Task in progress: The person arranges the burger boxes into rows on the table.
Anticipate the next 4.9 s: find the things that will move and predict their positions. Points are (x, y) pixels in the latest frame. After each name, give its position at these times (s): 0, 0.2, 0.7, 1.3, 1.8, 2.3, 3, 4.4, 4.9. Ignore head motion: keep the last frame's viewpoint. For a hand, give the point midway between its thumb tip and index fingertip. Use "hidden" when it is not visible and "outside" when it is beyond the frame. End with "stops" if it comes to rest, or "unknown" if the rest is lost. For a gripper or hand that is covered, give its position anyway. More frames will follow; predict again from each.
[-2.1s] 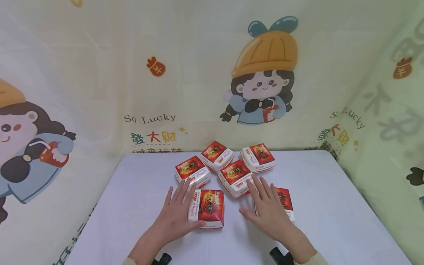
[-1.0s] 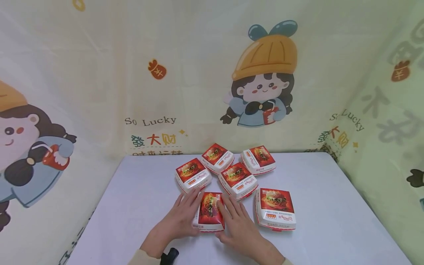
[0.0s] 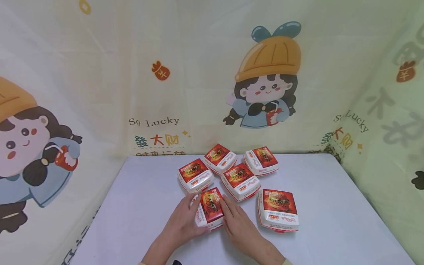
red and white burger box: (209, 209) (209, 210) (211, 210) (211, 211) (212, 210) (212, 211) (210, 219) (211, 213) (211, 212)
right hand: (220, 213) (219, 213) (217, 214) (219, 213) (220, 212) (219, 213) (214, 215) (211, 218) (211, 220)

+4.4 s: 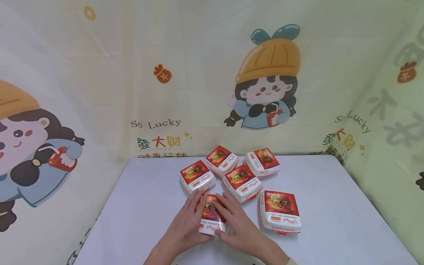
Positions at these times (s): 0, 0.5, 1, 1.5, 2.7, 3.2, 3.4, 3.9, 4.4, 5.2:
red and white burger box: (213, 214) (213, 214) (213, 216) (212, 216) (210, 217) (208, 222) (208, 224) (207, 227) stops
left hand: (212, 218) (213, 217) (210, 222) (211, 223) (207, 225) (207, 229) (207, 231) (207, 233) stops
right hand: (213, 219) (213, 222) (214, 223) (214, 224) (210, 227) (211, 231) (211, 233) (211, 236) stops

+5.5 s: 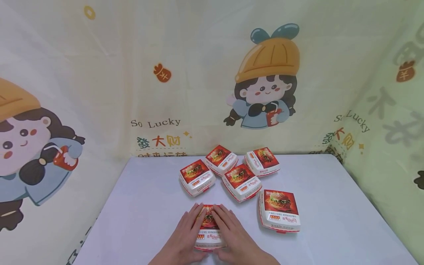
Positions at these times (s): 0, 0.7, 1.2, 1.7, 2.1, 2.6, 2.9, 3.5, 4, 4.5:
left hand: (208, 234) (219, 228) (229, 225) (238, 223) (245, 223) (258, 224) (265, 223) (281, 222) stops
right hand: (213, 233) (233, 222) (248, 214) (260, 212) (267, 212) (276, 216) (278, 217) stops

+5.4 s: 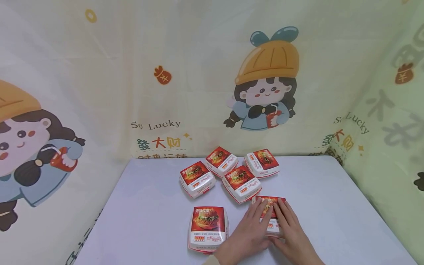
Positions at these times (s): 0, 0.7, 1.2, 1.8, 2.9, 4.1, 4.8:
red and white burger box: (270, 216) (265, 219) (261, 218) (259, 219) (252, 220) (244, 221) (242, 222)
left hand: (273, 228) (266, 226) (263, 227) (260, 228) (252, 228) (240, 231) (237, 232)
right hand: (272, 225) (265, 226) (261, 225) (263, 226) (256, 226) (247, 226) (244, 228)

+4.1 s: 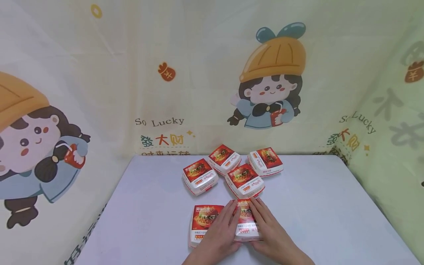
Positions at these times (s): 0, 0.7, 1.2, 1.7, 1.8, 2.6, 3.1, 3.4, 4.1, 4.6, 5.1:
left hand: (243, 229) (239, 231) (241, 232) (245, 228) (246, 225) (248, 204) (243, 197) (243, 194) (244, 186) stops
right hand: (250, 225) (247, 227) (246, 229) (250, 219) (252, 218) (262, 204) (262, 196) (261, 193) (256, 188) (253, 189) (251, 190)

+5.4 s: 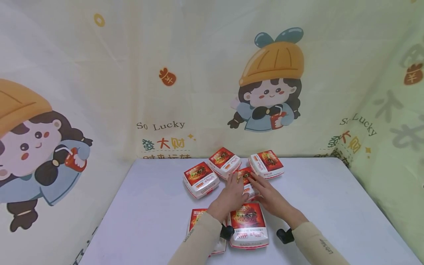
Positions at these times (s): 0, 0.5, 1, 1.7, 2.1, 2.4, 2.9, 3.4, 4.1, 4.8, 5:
red and white burger box: (246, 184) (245, 183) (245, 182) (246, 179) (247, 179) (247, 181) (250, 186) (253, 190) (257, 191) (268, 196) (273, 198)
left hand: (245, 188) (243, 189) (246, 190) (247, 186) (247, 187) (247, 189) (250, 194) (252, 198) (256, 200) (266, 205) (271, 207)
right hand: (251, 191) (252, 192) (252, 191) (255, 188) (254, 190) (255, 192) (255, 197) (256, 202) (261, 203) (272, 206) (276, 208)

